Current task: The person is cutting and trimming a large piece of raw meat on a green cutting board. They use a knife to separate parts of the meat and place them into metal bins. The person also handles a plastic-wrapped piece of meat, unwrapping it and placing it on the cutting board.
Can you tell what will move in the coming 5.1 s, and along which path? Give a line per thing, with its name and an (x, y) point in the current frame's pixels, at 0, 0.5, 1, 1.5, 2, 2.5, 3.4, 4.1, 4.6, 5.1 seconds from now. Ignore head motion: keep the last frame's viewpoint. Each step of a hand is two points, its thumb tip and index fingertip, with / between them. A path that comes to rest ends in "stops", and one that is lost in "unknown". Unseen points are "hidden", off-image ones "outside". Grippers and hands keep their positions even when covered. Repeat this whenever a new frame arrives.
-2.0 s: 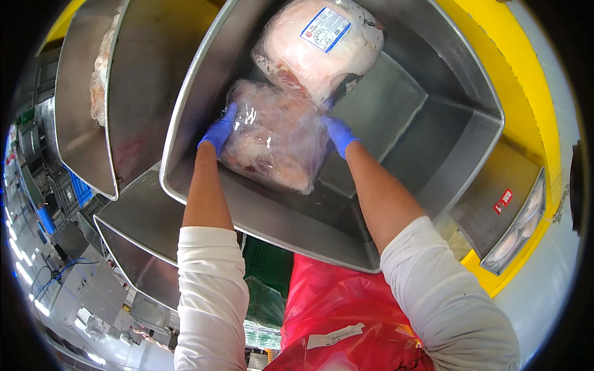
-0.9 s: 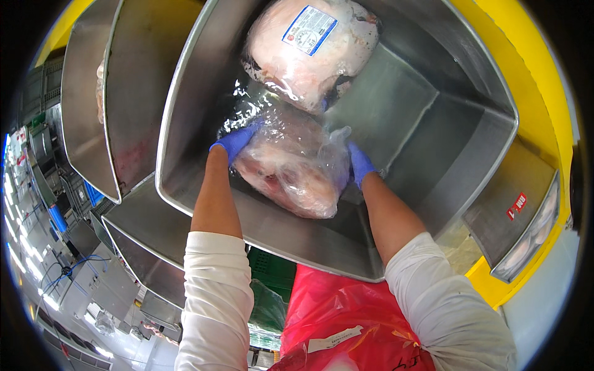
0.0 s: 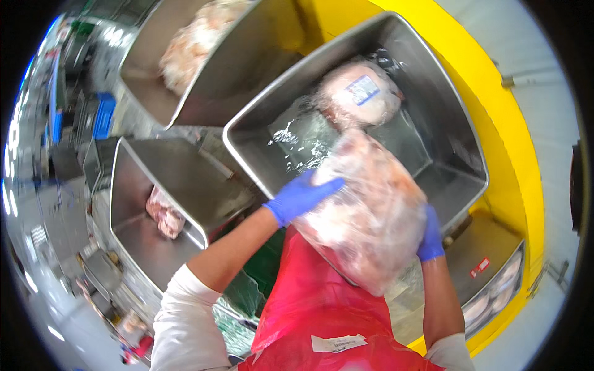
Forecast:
large piece of raw meat: (364, 210) (385, 231) (267, 314) (209, 316) (200, 332) (199, 342) (203, 335) (201, 335) (197, 356) (194, 357)
clear plastic wrap: (364, 210) (380, 241) (259, 327) (206, 322) (197, 339) (199, 346) (204, 340) (204, 336) (199, 360) (198, 359)
left hand: (338, 183)/(329, 179) (332, 247)/(323, 232) (229, 343)/(238, 326) (198, 339)/(202, 329) (215, 350)/(198, 345) (220, 351)/(196, 344) (198, 343)/(198, 346) (211, 356)/(212, 356) (225, 361)/(217, 355) (224, 366)/(226, 363)
right hand: (423, 203)/(406, 199) (442, 188)/(421, 188) (256, 296)/(257, 280) (180, 300)/(181, 284) (198, 335)/(192, 328) (215, 344)/(214, 339) (237, 341)/(235, 335) (239, 331)/(242, 321) outside/(214, 370) (208, 360)/(215, 360)

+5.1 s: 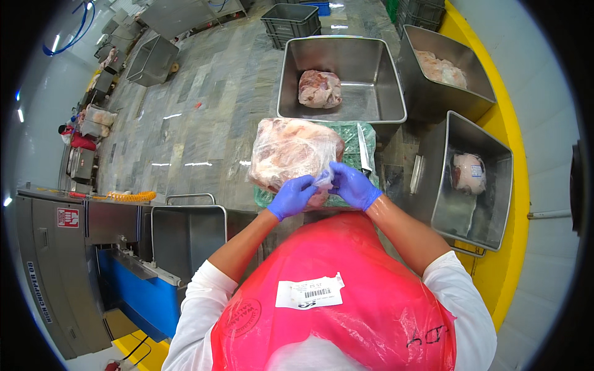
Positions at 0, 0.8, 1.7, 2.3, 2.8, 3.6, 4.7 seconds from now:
large piece of raw meat: (295, 154) (296, 156) (301, 157) (302, 154) (299, 154) (303, 159) (301, 171)
clear plastic wrap: (301, 158) (300, 158) (307, 158) (307, 159) (303, 159) (303, 160) (245, 191)
left hand: (317, 189)/(313, 191) (326, 191)/(323, 189) (308, 181)/(311, 185) (322, 174)/(325, 172) (330, 213)/(320, 198) (317, 181)/(318, 191) (151, 211)/(156, 216)
right hand: (331, 165)/(324, 174) (333, 131)/(330, 133) (346, 148)/(343, 142) (334, 207)/(334, 200) (327, 204)/(327, 210) (342, 202)/(342, 177) (305, 181)/(295, 162)

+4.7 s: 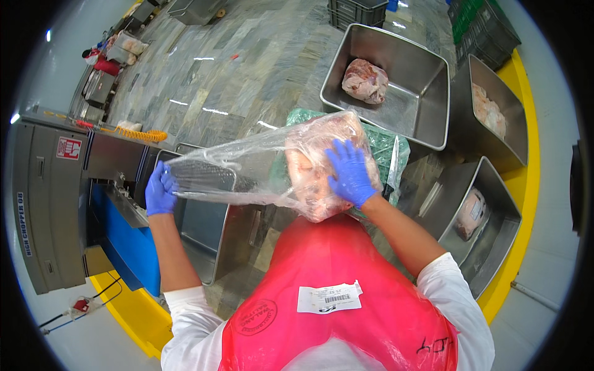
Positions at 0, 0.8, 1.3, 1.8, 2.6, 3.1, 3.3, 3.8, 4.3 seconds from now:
clear plastic wrap: (265, 167) (332, 184) (324, 171) (336, 178) (330, 177) (328, 194) (324, 195) (315, 205) (309, 171)
left hand: (159, 162)/(163, 169) (328, 166)/(323, 146) (270, 101)/(265, 107) (344, 135)/(336, 118) (284, 160)/(296, 169) (282, 192)/(284, 193) (277, 183)/(285, 185) (283, 208)/(284, 209) (275, 163)/(286, 161)
right hand: (330, 177)/(327, 155) (362, 242)/(364, 240) (362, 243)/(366, 241) (365, 233)/(370, 232) (376, 211)/(382, 205) (379, 221)/(380, 218) (374, 220)/(375, 216) (333, 241)/(335, 237) (356, 193)/(362, 167)

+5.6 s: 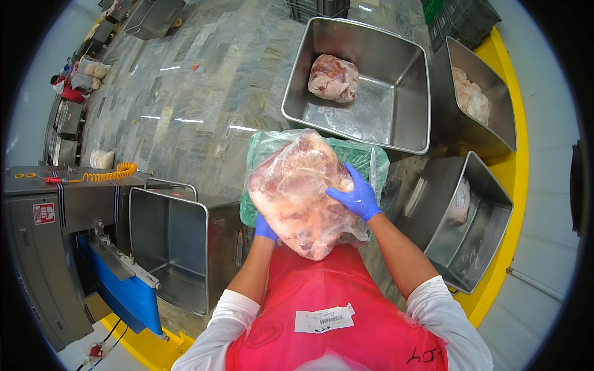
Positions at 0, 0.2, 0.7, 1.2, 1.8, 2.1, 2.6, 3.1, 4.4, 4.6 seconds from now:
large piece of raw meat: (299, 193) (300, 195) (295, 206) (248, 233) (311, 180) (313, 171) (318, 170) (322, 167) (322, 167) (315, 169)
clear plastic wrap: (302, 193) (304, 193) (300, 206) (258, 233) (262, 191) (209, 211) (217, 230) (277, 214) (281, 211) (271, 202)
left hand: (268, 200)/(278, 194) (267, 195)/(277, 189) (259, 209)/(271, 201) (213, 239)/(223, 230) (205, 176)/(210, 182) (136, 233)/(144, 230) (159, 216)/(167, 214) (285, 241)/(282, 202) (271, 187)/(274, 184) (265, 190)/(265, 188)
right hand: (329, 193)/(349, 165) (330, 193)/(345, 165) (323, 201)/(332, 171) (262, 221)/(268, 199) (327, 166)/(333, 150) (339, 151)/(346, 139) (320, 167)/(324, 144) (277, 203)/(269, 193) (294, 219)/(295, 200) (349, 186)/(366, 165)

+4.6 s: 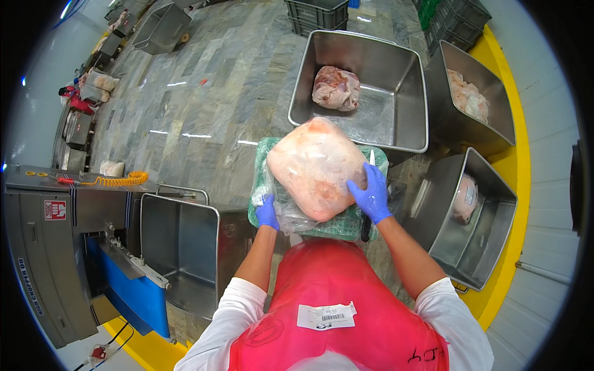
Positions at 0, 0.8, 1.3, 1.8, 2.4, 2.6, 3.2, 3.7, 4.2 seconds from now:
large piece of raw meat: (316, 167) (316, 170) (254, 222) (256, 210) (321, 156) (317, 159) (315, 159) (314, 165) (313, 163)
clear plastic wrap: (278, 206) (274, 196) (207, 238) (222, 227) (233, 192) (222, 208) (226, 215) (244, 230) (238, 236)
left hand: (272, 194)/(272, 192) (276, 186)/(290, 179) (213, 239)/(223, 233) (224, 225)/(224, 220) (189, 201)/(190, 197) (159, 240)/(162, 232) (172, 254)/(175, 247) (184, 255)/(188, 248) (201, 271)/(195, 260)
right hand: (350, 184)/(365, 164) (338, 138)/(346, 143) (280, 193)/(282, 199) (281, 174)/(276, 176) (349, 153)/(355, 137) (344, 171)/(358, 146) (296, 190)/(294, 188) (332, 256)/(333, 243) (313, 154)/(312, 148)

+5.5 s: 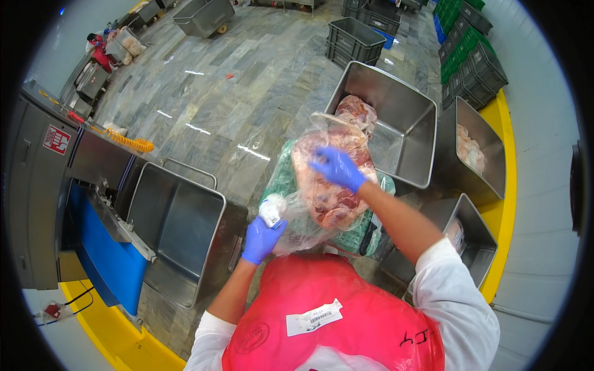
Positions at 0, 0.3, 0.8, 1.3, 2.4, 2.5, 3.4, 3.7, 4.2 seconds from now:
large piece of raw meat: (334, 174) (334, 174) (334, 174) (334, 174) (337, 176) (333, 177) (332, 180) (338, 173) (304, 198)
clear plastic wrap: (290, 218) (313, 205) (305, 191) (306, 206) (288, 159) (283, 162) (344, 132) (351, 128) (317, 157)
left hand: (285, 222)/(276, 211) (322, 232)/(322, 209) (264, 155)/(263, 159) (297, 182)/(302, 182) (292, 159)/(291, 160) (287, 164)/(288, 166) (292, 182)/(298, 182) (302, 173)/(314, 171) (245, 198)/(256, 196)
right hand: (310, 165)/(314, 151) (314, 207)/(312, 199) (331, 208)/(334, 199) (300, 183)/(300, 180) (359, 119)/(361, 120) (359, 124)/(362, 121) (373, 139)/(374, 141) (365, 156)/(358, 157) (326, 192)/(323, 185)

